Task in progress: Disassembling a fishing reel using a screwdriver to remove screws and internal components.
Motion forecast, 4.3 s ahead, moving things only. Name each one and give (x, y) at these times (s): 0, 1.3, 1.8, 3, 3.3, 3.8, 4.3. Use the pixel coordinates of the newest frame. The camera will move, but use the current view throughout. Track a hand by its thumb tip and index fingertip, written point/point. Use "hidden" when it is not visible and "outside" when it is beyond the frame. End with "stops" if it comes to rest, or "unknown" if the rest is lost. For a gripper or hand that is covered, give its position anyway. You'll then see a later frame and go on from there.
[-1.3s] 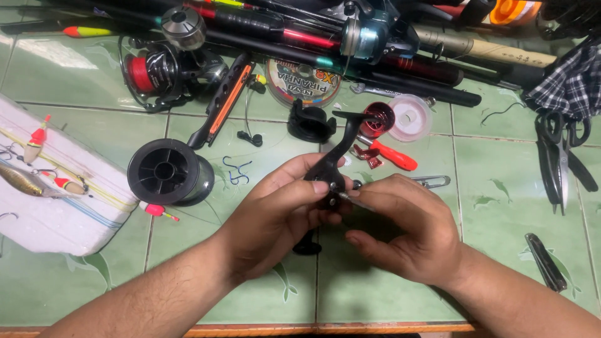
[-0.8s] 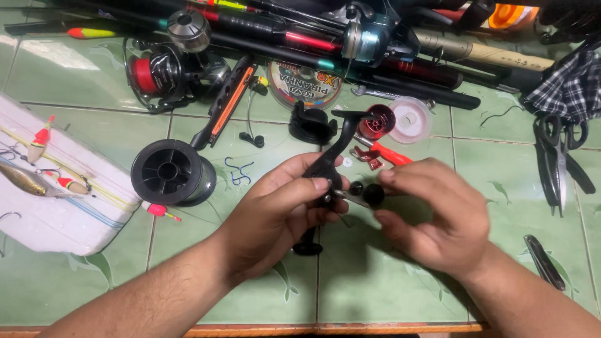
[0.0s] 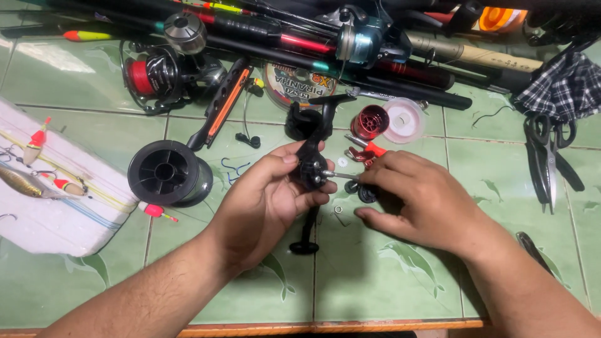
black fishing reel body: (313, 160) (315, 164) (316, 164) (336, 178) (347, 149) (338, 151) (335, 148)
red-handled screwdriver: (375, 149) (374, 150) (379, 153) (389, 162) stops
left hand: (287, 160)/(317, 146) (289, 163)/(323, 149) (292, 164)/(325, 147) (297, 155)/(334, 156) (302, 163)/(313, 133) (305, 167)/(313, 138) (306, 170)/(310, 135)
right hand: (363, 214)/(360, 179) (381, 179)/(377, 165) (402, 178)/(399, 170) (379, 185)/(383, 161) (388, 169)/(393, 146) (381, 163)/(381, 147) (376, 163)/(382, 135)

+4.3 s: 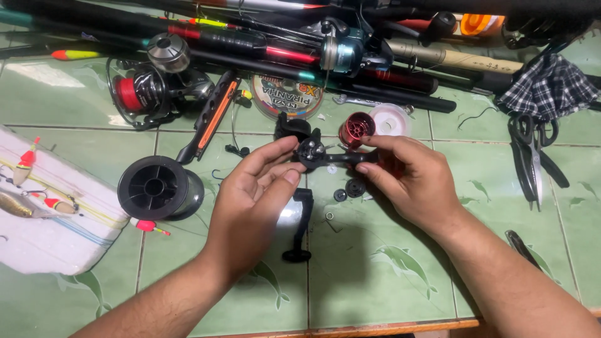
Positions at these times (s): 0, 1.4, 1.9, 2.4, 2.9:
left hand: (292, 180)/(297, 145) (282, 178)/(286, 142) (296, 193)/(282, 142) (299, 192)/(289, 147) (298, 193)/(291, 153)
right hand: (363, 169)/(367, 141) (372, 161)/(378, 128) (434, 167)/(437, 142) (534, 140)/(545, 120) outside

